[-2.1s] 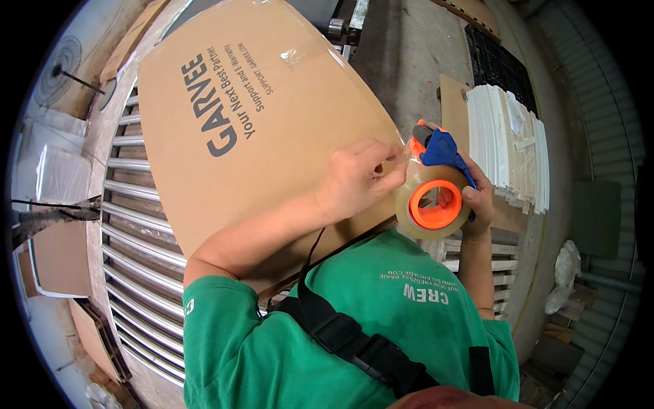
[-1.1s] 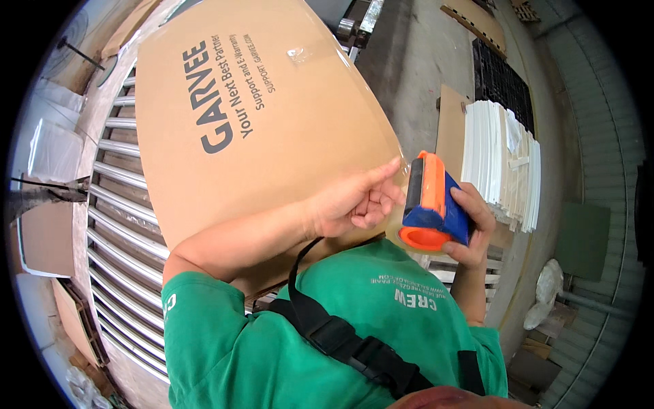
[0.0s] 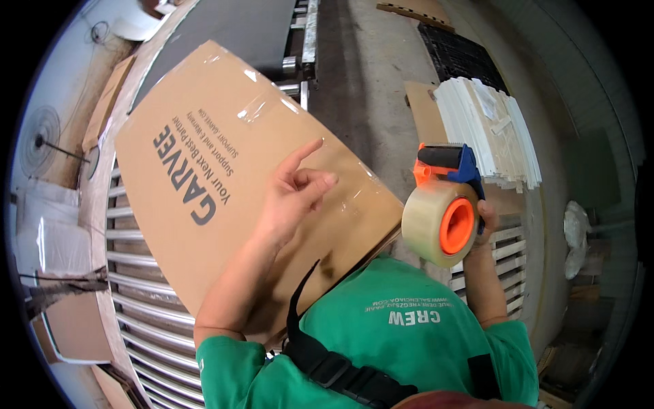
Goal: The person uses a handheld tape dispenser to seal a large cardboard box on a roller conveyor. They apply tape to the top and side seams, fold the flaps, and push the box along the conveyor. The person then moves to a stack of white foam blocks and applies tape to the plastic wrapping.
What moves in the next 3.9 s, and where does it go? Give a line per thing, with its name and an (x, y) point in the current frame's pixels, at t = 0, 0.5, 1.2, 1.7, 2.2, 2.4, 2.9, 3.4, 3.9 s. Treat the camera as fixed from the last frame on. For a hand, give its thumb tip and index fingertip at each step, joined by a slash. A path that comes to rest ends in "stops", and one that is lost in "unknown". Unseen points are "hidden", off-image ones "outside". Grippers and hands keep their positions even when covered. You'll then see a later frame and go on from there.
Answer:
blue and orange tape dispenser: (445, 202) (426, 203) (413, 215) (440, 202) (416, 212) (408, 212) (402, 214) (388, 226) (380, 264)
large GARVEE cardboard box: (245, 189) (245, 189) (245, 189) (245, 189) (245, 189) (245, 189) (245, 189) (245, 189) (249, 213)
left hand: (333, 180)/(321, 148) (394, 181)/(380, 116) (363, 183)/(387, 136) (368, 175)/(349, 132) (372, 158)/(354, 155) (373, 170)/(352, 159) (367, 181)/(346, 156) (351, 182)/(323, 138) (311, 198)/(305, 159)
right hand: (483, 206)/(445, 174) (465, 195)/(418, 177) (441, 197)/(401, 193) (471, 198)/(440, 182) (430, 242)/(432, 193) (421, 240)/(421, 200) (417, 246)/(413, 203) (400, 265)/(394, 216) (396, 296)/(382, 254)

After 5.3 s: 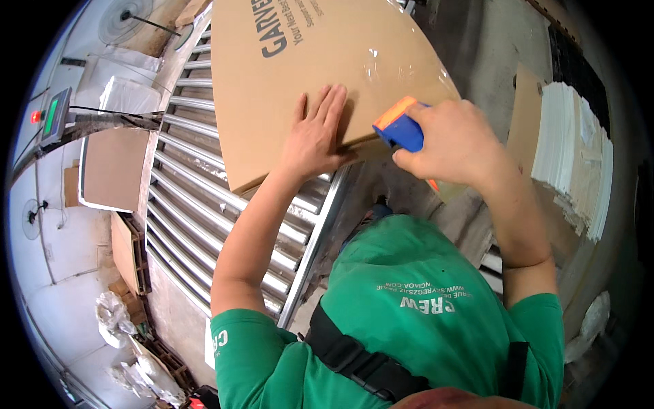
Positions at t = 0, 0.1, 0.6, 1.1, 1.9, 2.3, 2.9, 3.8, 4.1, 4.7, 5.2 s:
blue and orange tape dispenser: (411, 133) (408, 135) (427, 197) (421, 167) (363, 226) (284, 172) (341, 263) (308, 281) (295, 273) (290, 267) (281, 221)
large GARVEE cardboard box: (317, 77) (314, 76) (320, 82) (317, 74) (312, 79) (303, 75) (315, 76) stops
left hand: (353, 154)/(343, 89) (350, 151)/(341, 85) (357, 142)/(360, 81) (349, 144)/(361, 85) (276, 177)/(245, 126) (285, 177)/(233, 131) (260, 216)/(254, 192) (281, 244)/(294, 219) (271, 238)/(254, 190) (269, 232)/(262, 186) (260, 119)/(254, 86)
right hand: (412, 151)/(427, 129) (410, 155)/(425, 134) (418, 213)/(440, 180) (402, 153)/(418, 147) (342, 224)/(365, 201) (249, 160)/(283, 140) (365, 266)/(342, 249) (323, 311)/(313, 269) (316, 297)/(291, 272) (311, 287)/(279, 273) (280, 243)/(288, 208)

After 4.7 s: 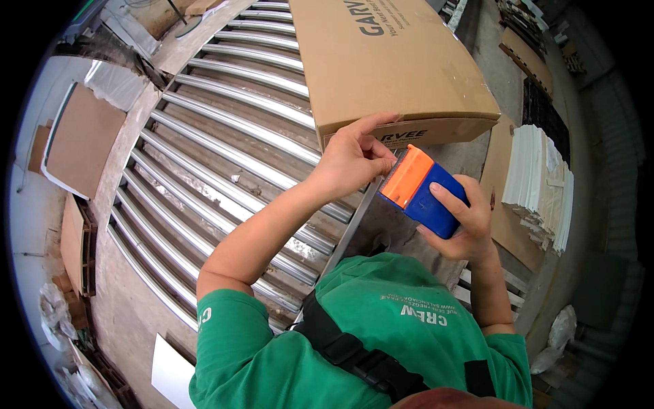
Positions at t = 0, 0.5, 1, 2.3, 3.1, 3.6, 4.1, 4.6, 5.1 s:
blue and orange tape dispenser: (424, 192) (399, 156) (387, 159) (386, 177) (459, 211) (483, 120) (488, 182) (480, 175) (476, 170)
large GARVEE cardboard box: (386, 70) (386, 70) (384, 68) (384, 77) (425, 67) (465, 66) (468, 73) (467, 76) (468, 79)
left hand: (390, 162)/(392, 116) (363, 76)/(370, 47) (368, 94)/(374, 68) (379, 129)/(393, 86) (454, 130)/(469, 93) (466, 130)/(481, 93) (466, 133)/(481, 94) (462, 132)/(476, 91) (462, 136)/(475, 95)
right hand: (427, 226)/(432, 186) (388, 182)/(412, 143) (376, 180)/(398, 145) (378, 164)/(389, 159) (475, 211)/(467, 210) (493, 116)/(480, 115) (495, 180)/(475, 169) (484, 159)/(468, 159) (481, 170)/(466, 156)

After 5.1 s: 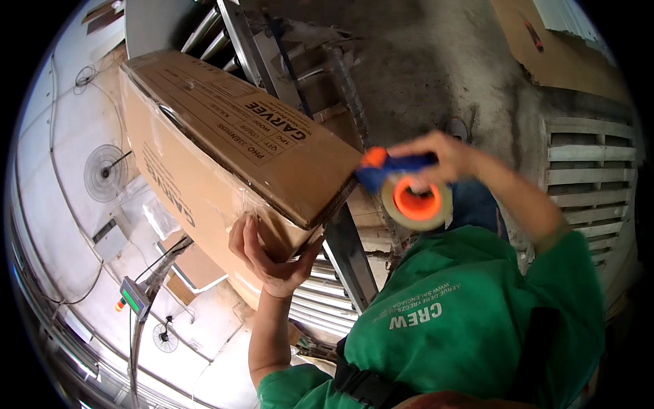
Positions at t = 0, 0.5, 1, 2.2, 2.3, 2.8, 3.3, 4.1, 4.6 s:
blue and orange tape dispenser: (407, 189) (377, 247) (466, 194) (407, 269) (391, 283) (356, 201) (290, 304) (254, 261) (315, 269)
large GARVEE cardboard box: (227, 164) (222, 180) (228, 179) (250, 167) (251, 173) (236, 226) (233, 227) (257, 219) (261, 212)
left hand: (312, 237)/(248, 217) (339, 218)/(290, 148) (348, 155)/(336, 116) (244, 282)/(245, 268) (247, 284)/(248, 270) (257, 271)/(232, 268) (243, 285)/(229, 239) (265, 267)/(235, 256) (260, 268)/(238, 253)
right hand: (411, 191)/(387, 157) (371, 241)/(360, 226) (470, 178)/(463, 165) (399, 250)/(383, 212) (400, 281)/(384, 238) (364, 224)/(356, 179) (289, 314)/(289, 294) (254, 264)/(253, 252) (327, 279)/(325, 269)

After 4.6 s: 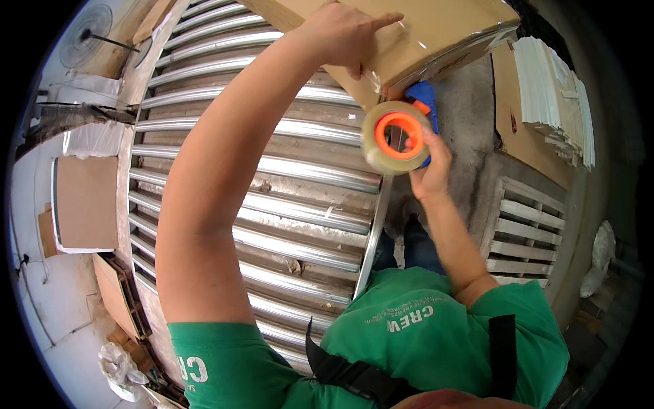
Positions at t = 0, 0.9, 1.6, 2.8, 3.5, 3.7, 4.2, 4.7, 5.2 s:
blue and orange tape dispenser: (401, 130) (369, 175) (323, 112) (400, 221) (498, 200) (507, 189) (515, 172) (533, 158) (526, 140)
large GARVEE cardboard box: (399, 36) (385, 38) (403, 31) (382, 17) (382, 17) (370, 8) outside outside outside
left hand: (362, 65)/(385, 20) (341, 77)/(375, 19) (355, 65)/(379, 12) (295, 98)/(284, 95) (347, 130)/(348, 132) (410, 114)/(403, 109) (371, 81)/(325, 72) (401, 39)/(365, 11) (502, 18)/outside
right hand: (431, 135)/(419, 131) (388, 154)/(372, 148) (339, 102)/(336, 89) (410, 204)/(386, 193) (516, 197)/(498, 179) (524, 182)/(509, 167) (533, 169)/(512, 153) (549, 158)/(531, 141) (540, 139)/(527, 128)

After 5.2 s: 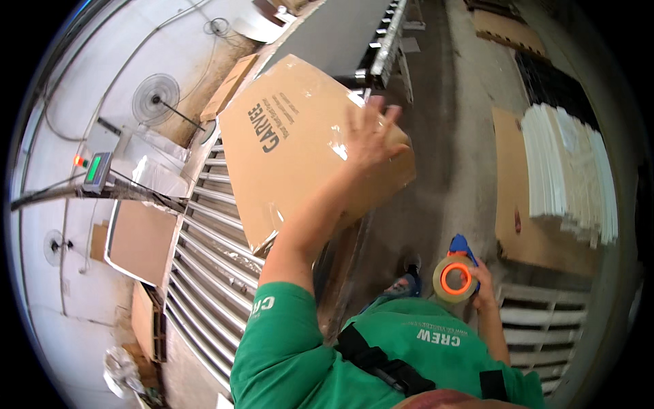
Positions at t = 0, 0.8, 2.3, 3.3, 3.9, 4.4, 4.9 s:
blue and orange tape dispenser: (456, 271) (520, 212) (481, 66) hidden outside outside outside
large GARVEE cardboard box: (301, 148) (308, 126) hidden hidden hidden outside outside
left hand: (403, 147)/(394, 109) (336, 95)/(336, 79) (404, 12)/(404, 14) outside outside outside outside
right hand: (472, 269)/(465, 255) (527, 206)/(522, 209) (479, 61)/(483, 66) (482, 31)/(483, 34) outside outside outside

